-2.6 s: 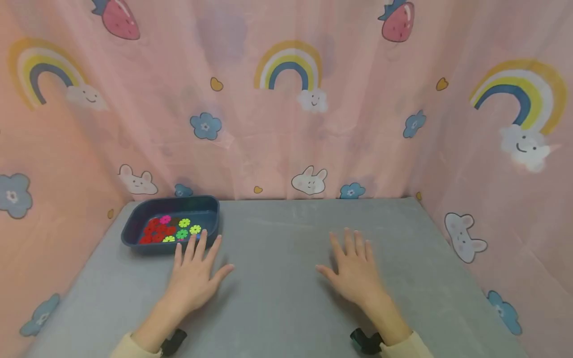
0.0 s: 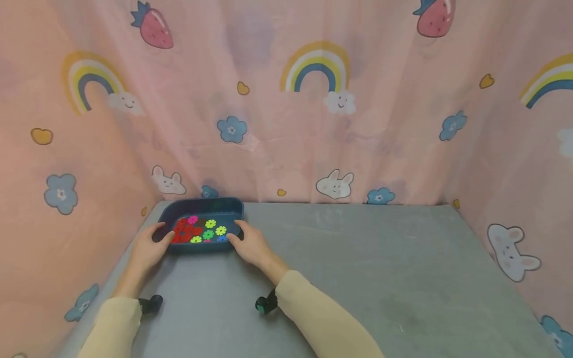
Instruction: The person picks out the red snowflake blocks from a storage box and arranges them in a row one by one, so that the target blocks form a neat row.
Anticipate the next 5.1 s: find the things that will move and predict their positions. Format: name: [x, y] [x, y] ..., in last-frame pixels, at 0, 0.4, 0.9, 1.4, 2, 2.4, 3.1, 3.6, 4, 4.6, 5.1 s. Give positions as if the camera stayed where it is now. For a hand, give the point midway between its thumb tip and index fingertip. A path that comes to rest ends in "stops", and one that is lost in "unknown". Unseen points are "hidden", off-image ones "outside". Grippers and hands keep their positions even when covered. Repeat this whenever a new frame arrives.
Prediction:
dark blue storage box: [200, 225] [210, 224] [225, 224] [245, 233] [258, 251] [258, 257] stops
left hand: [178, 227] [187, 226] [199, 226] [216, 234] [226, 251] [227, 257] [227, 251] stops
right hand: [241, 226] [252, 226] [270, 228] [290, 239] [303, 259] [306, 263] [315, 257] [293, 248] [271, 245] [260, 247] [255, 256]

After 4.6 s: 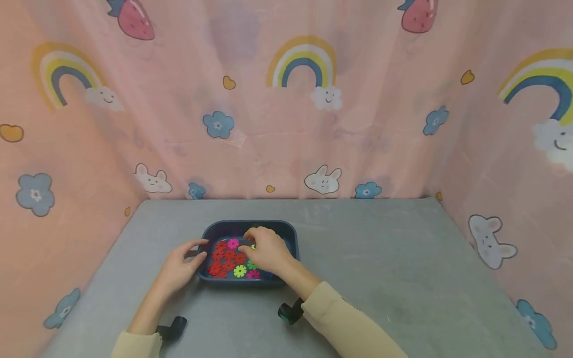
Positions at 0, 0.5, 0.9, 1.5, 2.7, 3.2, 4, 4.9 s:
red snowflake block: [240, 259] [240, 259] [239, 256] [240, 256] [256, 258] [285, 243] [305, 218] [305, 230]
right hand: [250, 243] [245, 253] [247, 258] [248, 256] [262, 260] [290, 244] [313, 218] [318, 223]

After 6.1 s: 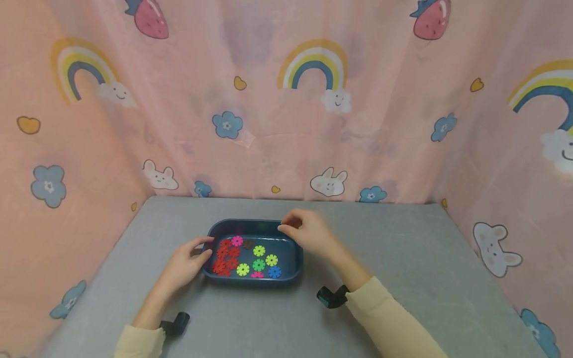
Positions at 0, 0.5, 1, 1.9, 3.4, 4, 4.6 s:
red snowflake block: [219, 266] [219, 266] [219, 266] [220, 265] [241, 246] [253, 244] [292, 229]
right hand: [289, 226] [258, 240] [232, 254] [229, 264] [245, 251] [261, 243] [300, 227]

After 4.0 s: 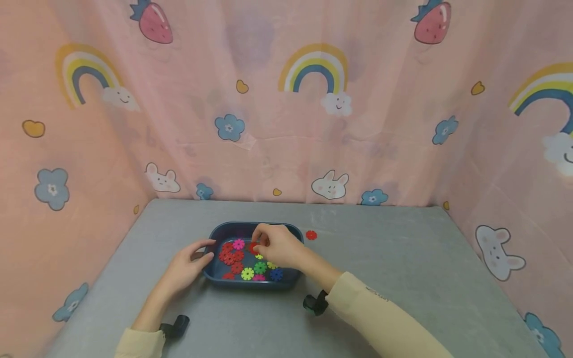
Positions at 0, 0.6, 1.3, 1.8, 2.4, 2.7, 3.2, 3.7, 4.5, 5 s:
red snowflake block: [255, 247] [294, 232] [324, 226] [323, 234] stops
right hand: [262, 246] [302, 229] [333, 224] [332, 231] [331, 228] [332, 223] [318, 216] [293, 218] [251, 247] [243, 263]

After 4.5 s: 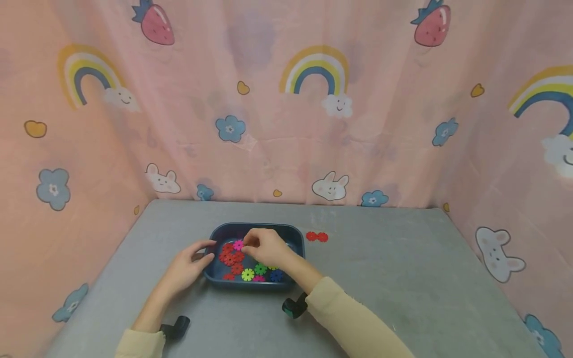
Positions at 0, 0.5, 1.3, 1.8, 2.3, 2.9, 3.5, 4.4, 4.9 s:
red snowflake block: [236, 268] [236, 268] [238, 263] [247, 251] [265, 246] [297, 238] [325, 229] [334, 237] [334, 237]
right hand: [251, 248] [243, 264] [245, 264] [253, 253] [272, 249] [306, 238] [334, 227] [342, 232] [342, 231]

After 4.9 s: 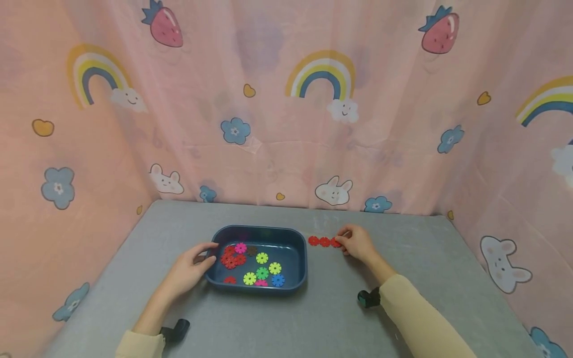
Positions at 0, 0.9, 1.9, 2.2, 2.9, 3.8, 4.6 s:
right hand: [345, 237] [333, 224] [272, 246] [256, 255] [240, 271] [242, 275] [243, 269]

